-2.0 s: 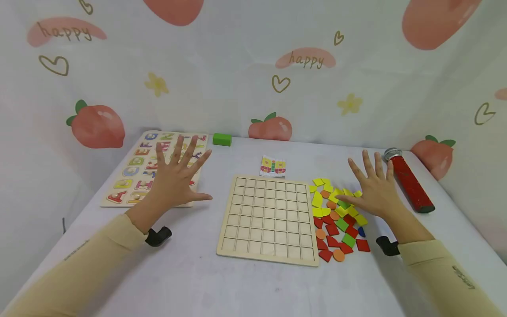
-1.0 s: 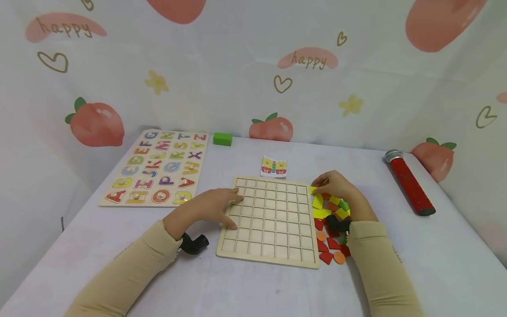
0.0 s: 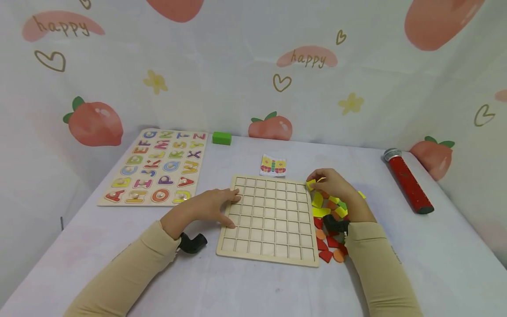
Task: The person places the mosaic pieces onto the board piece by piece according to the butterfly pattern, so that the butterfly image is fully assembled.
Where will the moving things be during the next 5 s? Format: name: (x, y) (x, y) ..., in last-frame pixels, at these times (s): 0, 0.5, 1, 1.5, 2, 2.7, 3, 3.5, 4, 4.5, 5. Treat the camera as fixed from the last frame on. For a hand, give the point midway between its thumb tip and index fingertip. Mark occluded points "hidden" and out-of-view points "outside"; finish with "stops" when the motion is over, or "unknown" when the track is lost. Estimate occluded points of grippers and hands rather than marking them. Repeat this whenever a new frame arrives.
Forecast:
yellow square tile: (311, 184) (278, 177) (252, 181) (238, 190) stops
yellow square tile: (318, 182) (318, 182) (318, 182) (318, 182) (318, 182) (318, 182) (318, 182) (317, 182) (315, 181) (311, 176) (273, 178)
right hand: (307, 184) (275, 176) (248, 180) (235, 188) (235, 189) (291, 176) (310, 174) (318, 181) (316, 184) (313, 175) (273, 177)

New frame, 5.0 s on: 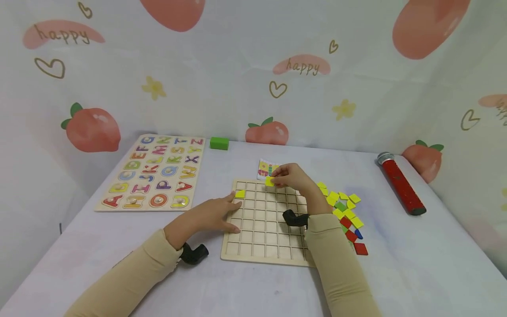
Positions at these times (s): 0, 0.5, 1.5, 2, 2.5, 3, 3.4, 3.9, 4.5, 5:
yellow square tile: (270, 181) (249, 193) stops
yellow trapezoid tile: (322, 186) (322, 186) (322, 186) (322, 186) (322, 186) (320, 187) (318, 177) (285, 181) (262, 196) (260, 196)
right hand: (270, 180) (248, 192) (254, 190) (309, 174) (323, 184) (319, 186) (312, 178) (282, 180) (257, 191) (256, 196)

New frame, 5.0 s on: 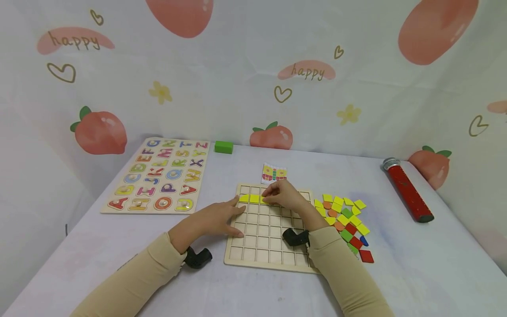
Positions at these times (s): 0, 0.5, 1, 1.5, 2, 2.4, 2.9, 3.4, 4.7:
orange round tile: (327, 204) (327, 204) (327, 204) (327, 204) (328, 205) (328, 204) (313, 198) (285, 196) (275, 201)
right hand: (260, 200) (263, 199) (300, 192) (325, 203) (326, 207) (327, 204) (312, 196) (283, 194) (275, 201)

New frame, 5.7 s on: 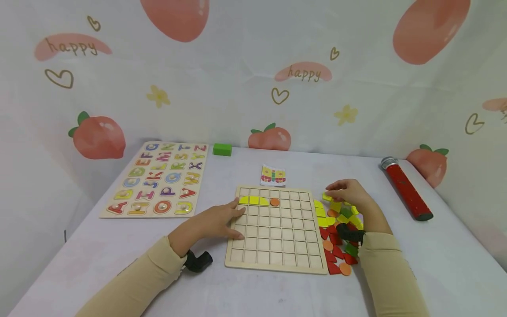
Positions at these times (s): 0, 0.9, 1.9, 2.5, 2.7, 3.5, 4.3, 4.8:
yellow trapezoid tile: hidden (347, 200) (306, 197) (286, 203) stops
right hand: (325, 192) (346, 203) (305, 194) (285, 201) (284, 201) (285, 198) (325, 192) (326, 197)

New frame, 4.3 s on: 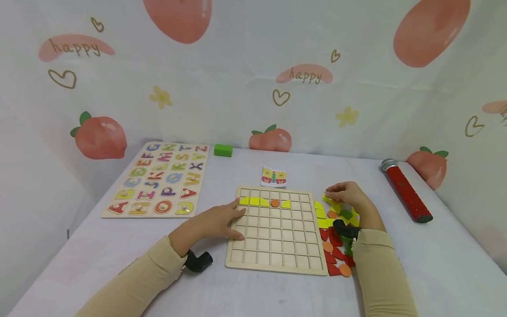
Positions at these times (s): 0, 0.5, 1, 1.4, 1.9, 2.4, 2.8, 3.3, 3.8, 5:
yellow square tile: (327, 198) (327, 197) (321, 196) (307, 198) (296, 204) stops
yellow square tile: (318, 205) (318, 205) (318, 205) (318, 205) (318, 205) (318, 205) (318, 205) (318, 205) (318, 204) (306, 206)
right hand: (325, 193) (326, 198) (320, 194) (307, 195) (294, 203) (294, 204) (298, 201) (314, 203) (316, 206) (302, 204)

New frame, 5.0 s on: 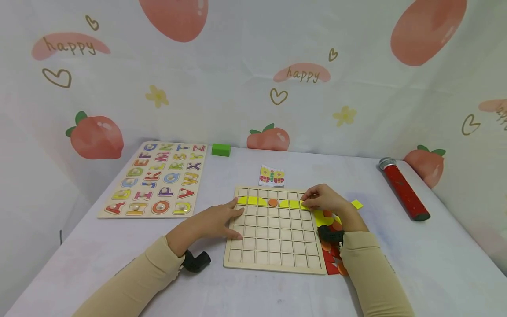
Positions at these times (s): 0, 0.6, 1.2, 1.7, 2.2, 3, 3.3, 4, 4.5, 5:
yellow square tile: (318, 214) (318, 214) (318, 214) (320, 214) (309, 211) (306, 214) stops
right hand: (300, 204) (306, 201) (318, 215) (319, 215) (310, 210) (305, 213) (308, 212) (327, 215) stops

